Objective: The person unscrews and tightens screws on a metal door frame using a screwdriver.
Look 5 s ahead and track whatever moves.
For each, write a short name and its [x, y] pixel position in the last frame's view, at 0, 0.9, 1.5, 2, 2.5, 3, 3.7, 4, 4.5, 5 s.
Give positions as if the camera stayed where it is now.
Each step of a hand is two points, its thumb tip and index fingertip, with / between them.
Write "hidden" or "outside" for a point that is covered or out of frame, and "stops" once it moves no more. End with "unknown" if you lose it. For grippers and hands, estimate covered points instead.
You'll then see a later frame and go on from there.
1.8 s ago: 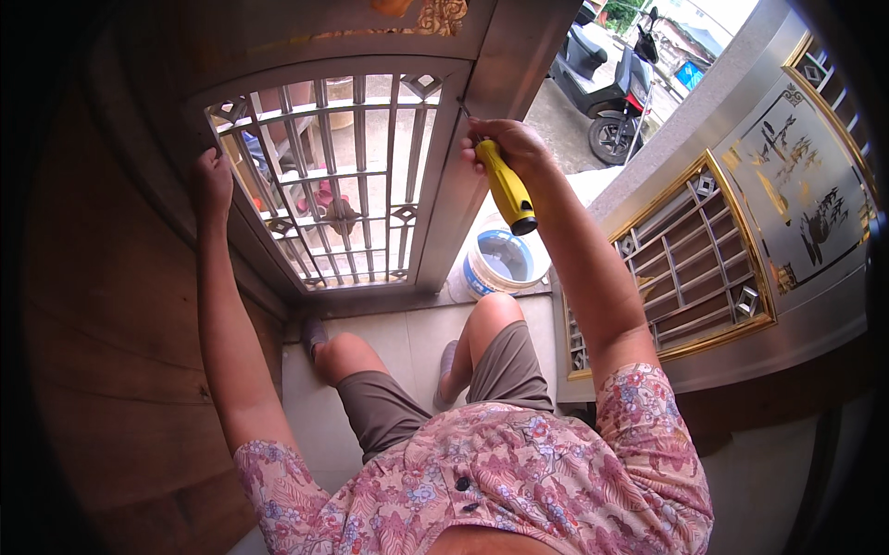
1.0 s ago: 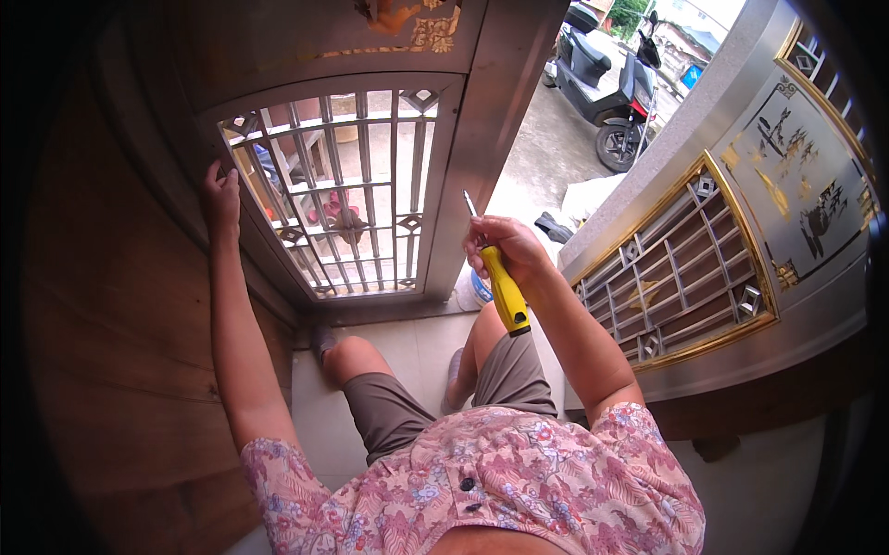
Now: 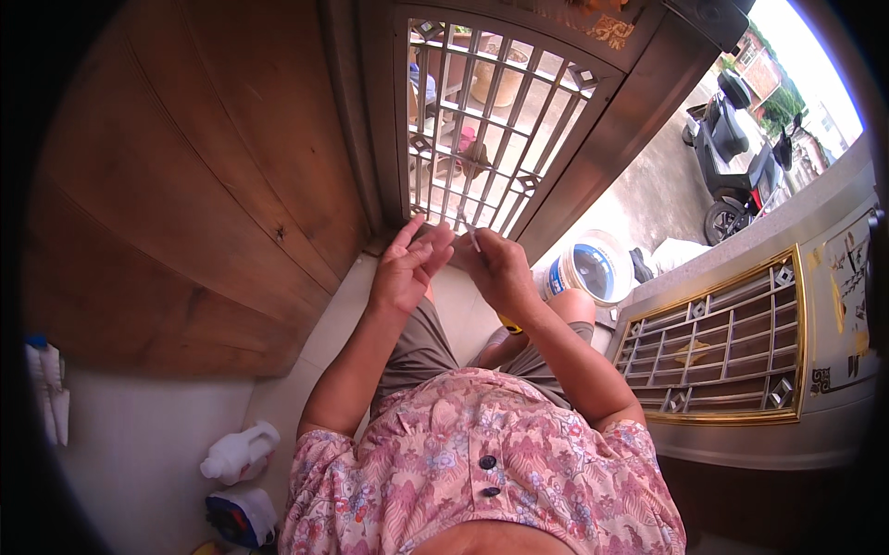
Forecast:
yellow-handled screwdriver: [500, 294] [500, 303] [517, 341] [493, 225] [463, 140] [441, 134] [402, 105] [389, 94] [384, 93] [376, 91]
left hand: [429, 244]/[424, 215] [458, 299]/[462, 305] [417, 249]/[419, 247] [394, 88]/[396, 92] [397, 52]/[401, 50] [405, 72]/[412, 64] [392, 50]/[399, 51] [388, 48]/[398, 45] [391, 58]/[406, 53] [388, 59]/[403, 53]
right hand: [463, 253]/[470, 253] [472, 295]/[477, 295] [505, 352]/[510, 322] [485, 256]/[501, 206] [460, 172]/[470, 116] [442, 165]/[446, 111] [392, 119]/[411, 85] [374, 104]/[398, 74] [366, 100]/[394, 77] [360, 93]/[377, 81]

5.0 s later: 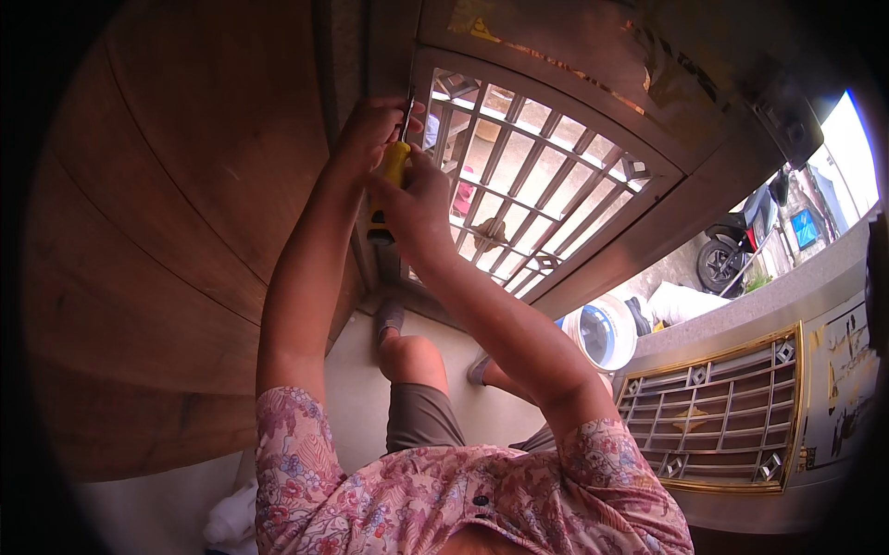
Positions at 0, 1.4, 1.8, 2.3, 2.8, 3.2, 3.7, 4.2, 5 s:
yellow-handled screwdriver: [390, 172] [373, 150] [357, 153] [361, 162] [350, 153] [350, 150] [358, 151] [366, 160] [362, 151]
left hand: [402, 115]/[419, 109] [361, 190]/[351, 209] [354, 186]/[333, 185] [327, 171]/[333, 189] [337, 181]/[331, 200] [336, 179]/[328, 186] [357, 170]/[331, 170] [334, 167]/[334, 198] [344, 188]/[330, 163]
right hand: [371, 177]/[390, 155] [362, 142]/[367, 140] [367, 131]/[361, 134] [359, 145]/[358, 155] [361, 138]/[353, 145] [351, 140]/[349, 149] [359, 135]/[353, 146] [361, 140]/[358, 152] [364, 127]/[358, 143]

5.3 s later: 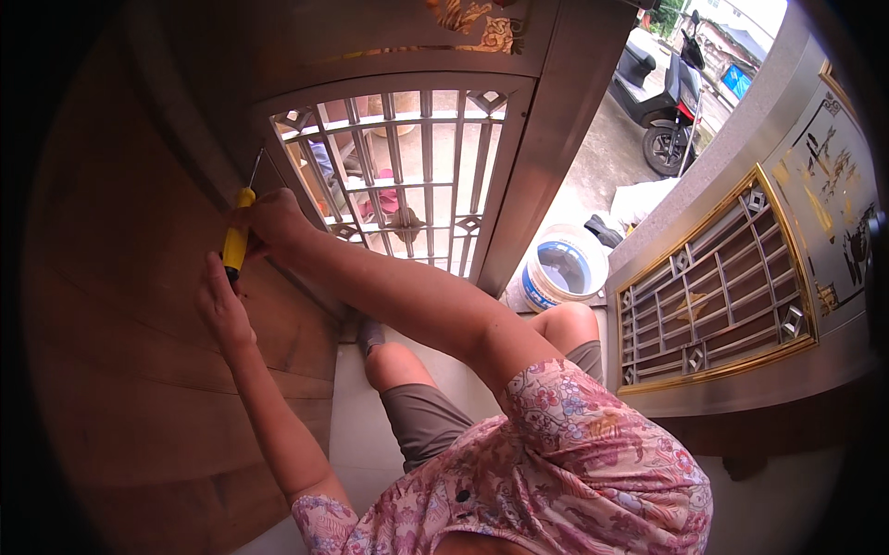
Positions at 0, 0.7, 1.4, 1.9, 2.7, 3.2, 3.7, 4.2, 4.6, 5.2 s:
left hand: [216, 258]/[230, 262] [245, 254]/[247, 262] [242, 261]/[232, 266] [237, 265]/[242, 272] [233, 264]/[241, 268] [245, 265]/[224, 264] [237, 262]/[248, 276] [240, 268]/[222, 268] [237, 266]/[242, 272] [240, 271]/[221, 262]
right hand: [230, 214]/[239, 222] [233, 210]/[245, 220] [249, 189]/[249, 213] [231, 213]/[235, 228] [232, 222]/[240, 235] [247, 199]/[247, 227] [238, 217]/[242, 226] [246, 198]/[254, 222] [241, 212]/[248, 222] [244, 200]/[250, 222]

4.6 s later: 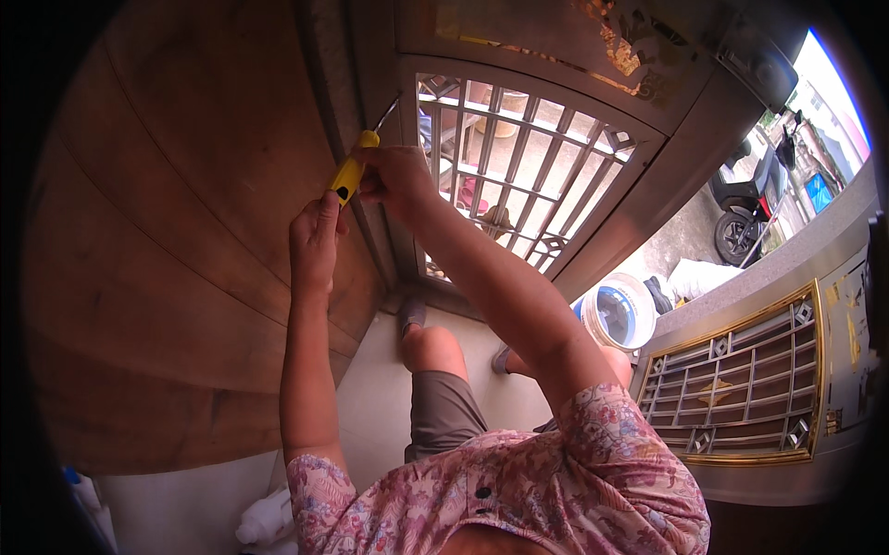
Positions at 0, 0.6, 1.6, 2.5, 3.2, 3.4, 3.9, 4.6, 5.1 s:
left hand: [337, 196]/[337, 205] [338, 203]/[324, 187] [354, 195]/[335, 178] [335, 197]/[336, 178] [362, 236]/[342, 215] [325, 203]/[348, 217] [329, 193]/[321, 183] [342, 184]/[346, 210] [359, 206]/[337, 200]
right hand: [358, 148]/[360, 161] [367, 138]/[364, 160] [366, 137]/[357, 151] [370, 132]/[358, 155] [373, 137]/[367, 153] [369, 139]/[364, 153] [370, 134]/[362, 156] [361, 128]/[355, 149] [370, 135]/[357, 148]

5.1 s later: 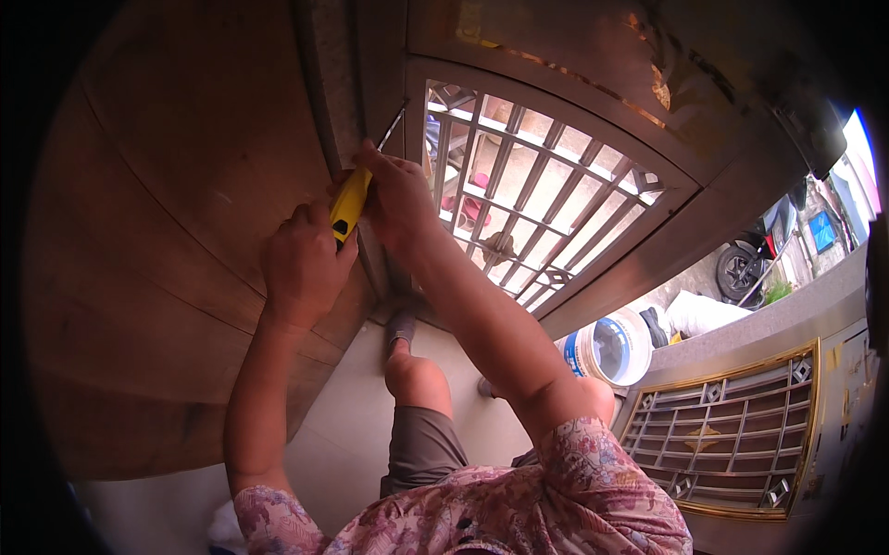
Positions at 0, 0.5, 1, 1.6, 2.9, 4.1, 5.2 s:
yellow-handled screwdriver: [354, 191] [359, 182] [362, 187] [370, 197] [353, 200] [552, 387] [547, 392]
left hand: [350, 229]/[325, 220] [323, 190]/[346, 222] [361, 229]/[337, 210] [358, 255]/[332, 228] [419, 137]/[406, 134] [400, 105]/[389, 103] [405, 104]/[399, 105]
right hand: [369, 147]/[353, 160] [370, 134]/[359, 146] [383, 140]/[363, 150] [363, 160]/[359, 169] [356, 173]/[356, 173] [542, 387]/[553, 366] [535, 392]/[545, 372]

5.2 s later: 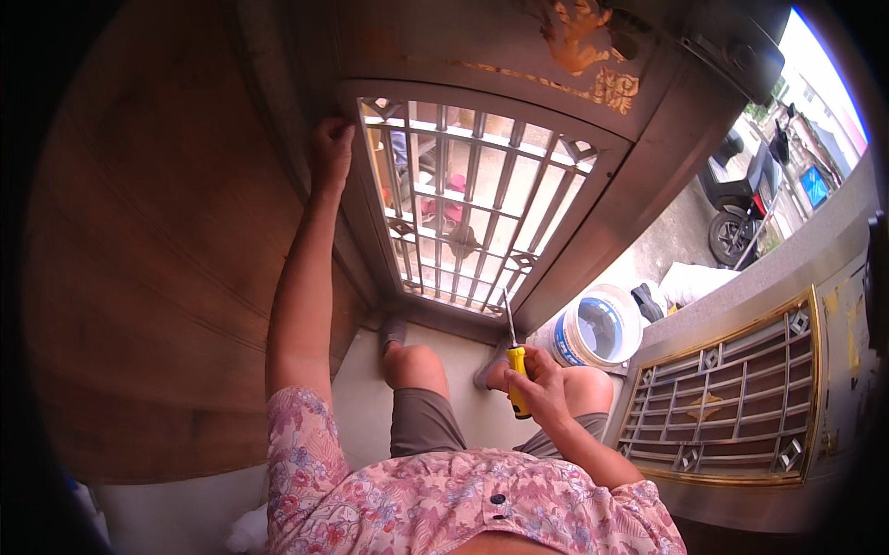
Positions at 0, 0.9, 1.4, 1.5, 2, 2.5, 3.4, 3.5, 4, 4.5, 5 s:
yellow-handled screwdriver: [517, 370] [580, 285] [577, 236] [591, 241] [546, 332] [532, 346] [358, 218] [351, 218] [345, 212] [317, 196] [309, 198]
left hand: [343, 124]/[340, 126] [328, 118]/[318, 125] [331, 123]/[321, 123] [332, 124]/[320, 123] [338, 124]/[327, 124] [343, 127]/[333, 125] [332, 150]/[347, 154] [337, 152]/[349, 153] [344, 148]/[355, 149] [327, 150]/[345, 148] [256, 200]/[278, 205]
right hand: [504, 371]/[513, 351] [567, 293]/[586, 268] [580, 239]/[572, 221] [595, 243]/[589, 228] [561, 336]/[554, 312] [543, 352]/[535, 330] [348, 199]/[348, 209] [335, 198]/[338, 207] [329, 188]/[330, 200] [322, 167]/[307, 170] [323, 167]/[303, 167]

